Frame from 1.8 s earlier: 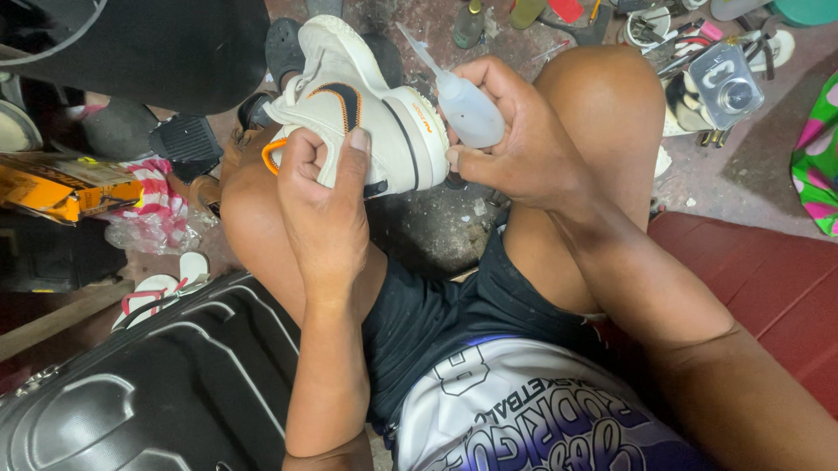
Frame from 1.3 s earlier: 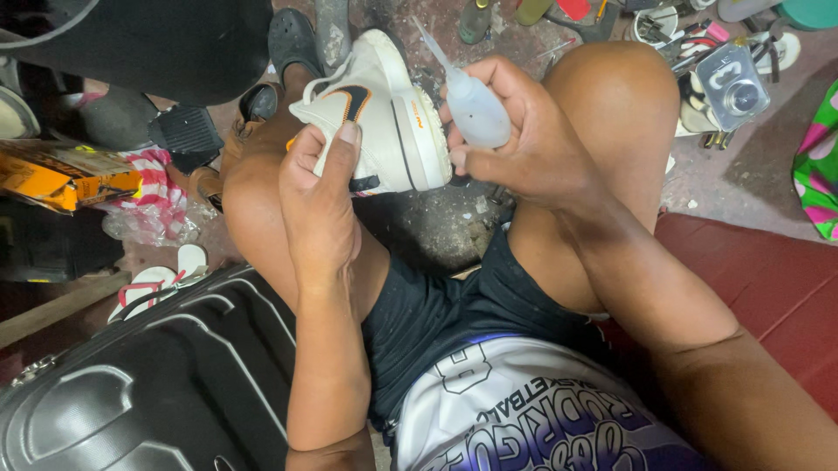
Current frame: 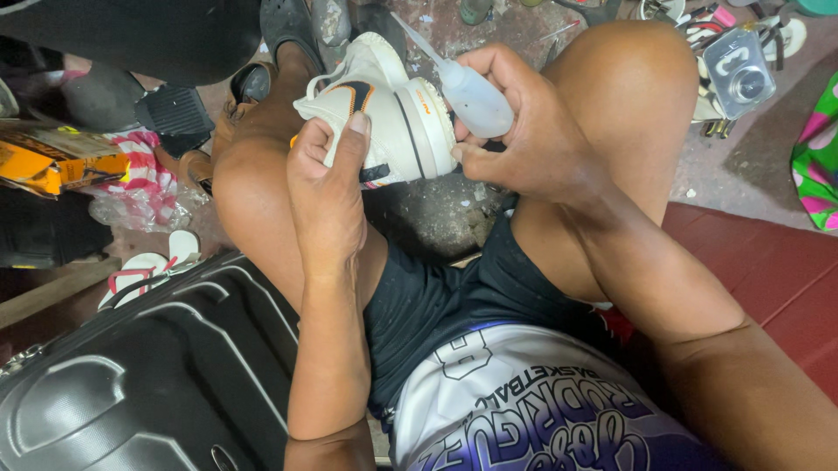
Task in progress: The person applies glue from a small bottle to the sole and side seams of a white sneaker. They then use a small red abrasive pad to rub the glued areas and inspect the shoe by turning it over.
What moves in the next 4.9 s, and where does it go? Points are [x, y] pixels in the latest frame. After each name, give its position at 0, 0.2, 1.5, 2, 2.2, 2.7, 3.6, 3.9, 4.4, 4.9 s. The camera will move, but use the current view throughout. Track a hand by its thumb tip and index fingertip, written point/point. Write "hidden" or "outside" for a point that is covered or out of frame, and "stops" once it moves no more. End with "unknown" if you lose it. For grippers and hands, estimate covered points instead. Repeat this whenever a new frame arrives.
white sneaker with black and orange swoosh: [380, 115] [377, 103] [366, 109] [359, 99] [353, 98] [330, 123] [353, 123] [357, 106] [336, 158] [319, 177]
small translucent glue bottle: [473, 98] [479, 101] [466, 111] [472, 101] [474, 108] [462, 127] [466, 119] [482, 118] [434, 160] [411, 180]
left hand: [358, 120]/[368, 107] [357, 130]/[359, 100] [361, 139]/[354, 119] [366, 167]/[339, 116] [374, 190]/[327, 126] [314, 171]/[310, 141] [348, 158]/[339, 133] [342, 175]/[322, 118] [350, 257]/[321, 211] [330, 265]/[313, 226]
right hand: [452, 154]/[447, 84] [469, 149]/[451, 90] [453, 157]/[446, 97] [458, 134]/[449, 95] [452, 139]/[447, 95] [431, 159]/[429, 100] [450, 162]/[442, 104] [462, 143]/[445, 103] [415, 186]/[414, 174] [392, 228]/[383, 191]

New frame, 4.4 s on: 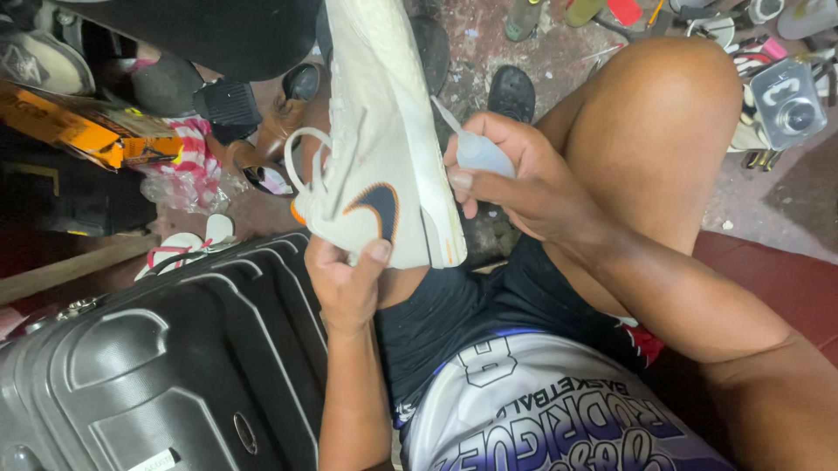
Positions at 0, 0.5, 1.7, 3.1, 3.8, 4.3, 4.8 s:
white sneaker with black and orange swoosh: [380, 144] [362, 161] [347, 190] [354, 191] [353, 188] [345, 172] [317, 144]
small translucent glue bottle: [481, 154] [456, 172] [506, 158] [499, 170] [498, 166] [520, 137] [524, 131]
left hand: [384, 243]/[358, 195] [364, 249]/[349, 209] [320, 272]/[306, 227] [320, 266]/[314, 220] [317, 263]/[313, 220] [320, 269]/[299, 206] [313, 256]/[281, 201]
right hand: [460, 178]/[458, 167] [431, 218]/[425, 180] [504, 174]/[504, 137] [498, 196]/[503, 136] [493, 192]/[503, 129] [523, 159]/[530, 106] [540, 137]/[529, 112]

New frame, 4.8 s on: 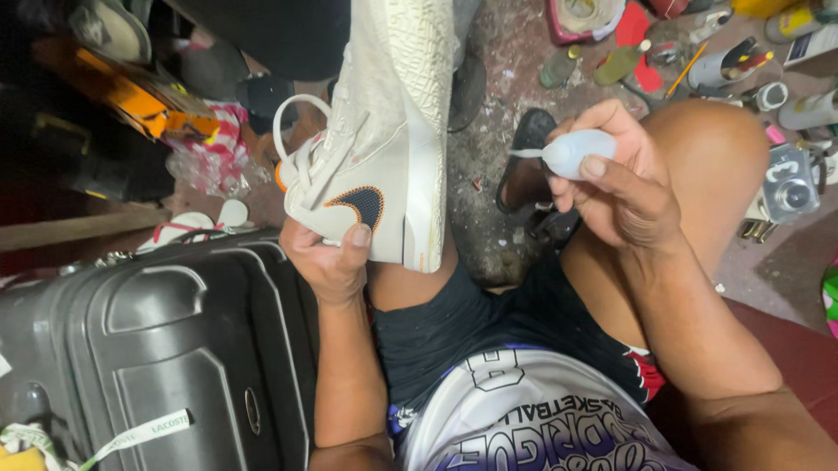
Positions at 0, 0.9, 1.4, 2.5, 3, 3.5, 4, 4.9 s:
white sneaker with black and orange swoosh: [382, 131] [381, 71] [406, 42] [471, 93] [475, 96] [389, 37] [408, 16] [468, 79]
small translucent glue bottle: [577, 153] [661, 130] [675, 117] [567, 142] [567, 136] [817, 46] [634, 113] [597, 131]
left hand: [360, 234]/[333, 179] [355, 193]/[320, 125] [403, 217]/[339, 143] [445, 205]/[419, 144] [452, 205]/[430, 155] [368, 167]/[339, 116] [420, 112]/[345, 59] [447, 188]/[426, 156]
right hand: [594, 161]/[585, 137] [715, 131]/[654, 102] [735, 103]/[663, 73] [538, 161]/[549, 117] [542, 159]/[550, 123] [834, 64]/[788, 32] [622, 103]/[628, 96] [739, 82]/[741, 77]

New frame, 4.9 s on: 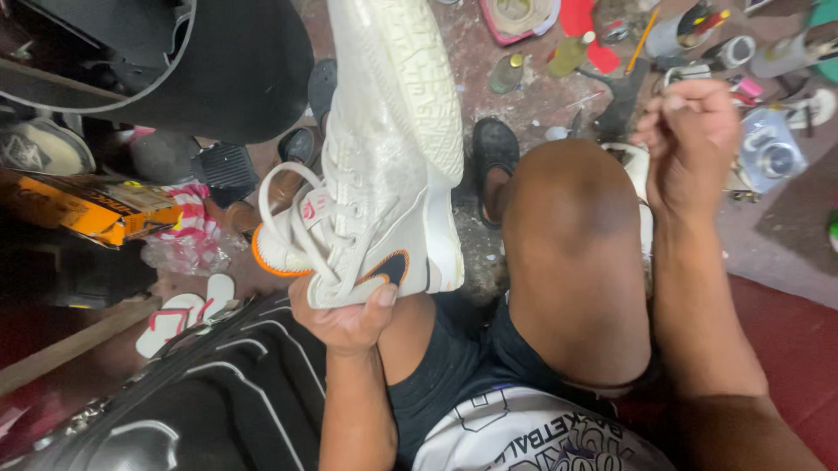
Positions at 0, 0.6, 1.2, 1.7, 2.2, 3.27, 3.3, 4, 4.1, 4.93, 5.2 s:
white sneaker with black and orange swoosh: [386, 170] [408, 212] [424, 219] [427, 220] [392, 225] [426, 253] [426, 253] [413, 248] [407, 246] [436, 176] [442, 184]
left hand: [388, 289]/[364, 253] [401, 325]/[383, 288] [406, 324]/[381, 286] [407, 317]/[381, 282] [358, 308]/[340, 246] [419, 326]/[409, 288] [418, 326]/[410, 288] [390, 312]/[386, 272] [377, 307]/[370, 260] [383, 242]/[387, 206] [393, 250]/[398, 206]
right hand: [674, 94]/[675, 88] [469, 273]/[446, 242] [471, 267]/[453, 248] [469, 266]/[448, 244] [468, 234]/[469, 218] [480, 243]/[481, 232] [480, 243]/[481, 233] [476, 252]/[469, 229] [503, 254]/[490, 217] [573, 149]/[587, 132] [578, 129]/[589, 103]

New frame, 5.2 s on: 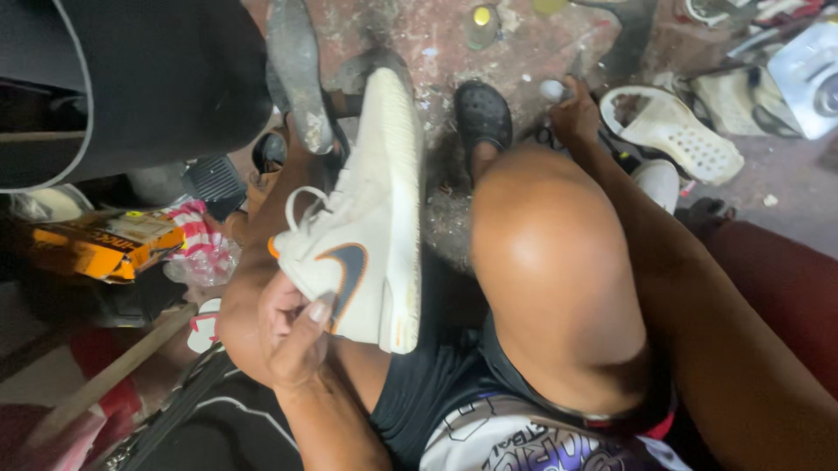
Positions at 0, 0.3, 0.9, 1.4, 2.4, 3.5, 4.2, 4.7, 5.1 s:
white sneaker with black and orange swoosh: [367, 222] [370, 226] [341, 308] [295, 468] outside outside [304, 467] stops
small translucent glue bottle: [553, 90] [549, 83] outside [644, 187] [512, 282] [499, 281] stops
left hand: [319, 312]/[324, 255] [340, 313]/[341, 265] [325, 391]/[312, 346] outside outside outside outside outside outside
right hand: [553, 89]/[561, 55] [538, 81]/[547, 73] outside [615, 334]/[619, 243] [480, 361]/[461, 340] [468, 362]/[451, 342] [461, 366]/[442, 349] [472, 364]/[455, 343] [468, 363]/[455, 343]

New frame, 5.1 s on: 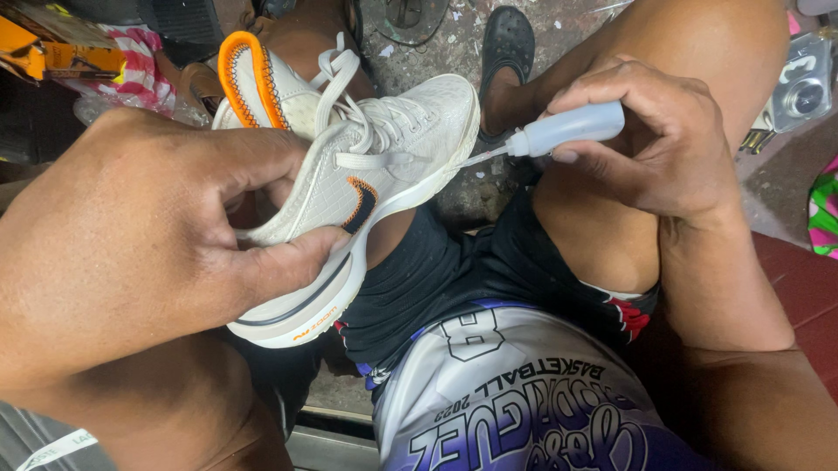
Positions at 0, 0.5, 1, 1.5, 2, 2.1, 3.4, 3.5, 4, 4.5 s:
white sneaker with black and orange swoosh: [354, 183] [350, 172] [340, 173] [334, 170] [340, 159] [335, 154] [339, 153] [337, 157] [340, 159] [360, 180]
small translucent glue bottle: [568, 128] [612, 125] [570, 165] [542, 163] [552, 149] [552, 147] [544, 145] [555, 140] [560, 141] [593, 122]
left hand: [325, 249]/[309, 195] [307, 228]/[310, 175] [305, 197]/[326, 158] [305, 182]/[324, 146] [291, 166]/[306, 133] [281, 163]/[303, 137] [285, 175]/[305, 134] [284, 176]/[305, 140] [290, 186]/[309, 148] [320, 238]/[314, 189]
right hand: [553, 152]/[562, 109] [593, 139]/[614, 92] [550, 178]/[574, 133] [528, 181]/[543, 137] [532, 164]/[552, 121] [532, 160]/[552, 116] [525, 159]/[548, 114] [534, 153]/[558, 108] [542, 155]/[564, 109] [576, 135]/[606, 90]

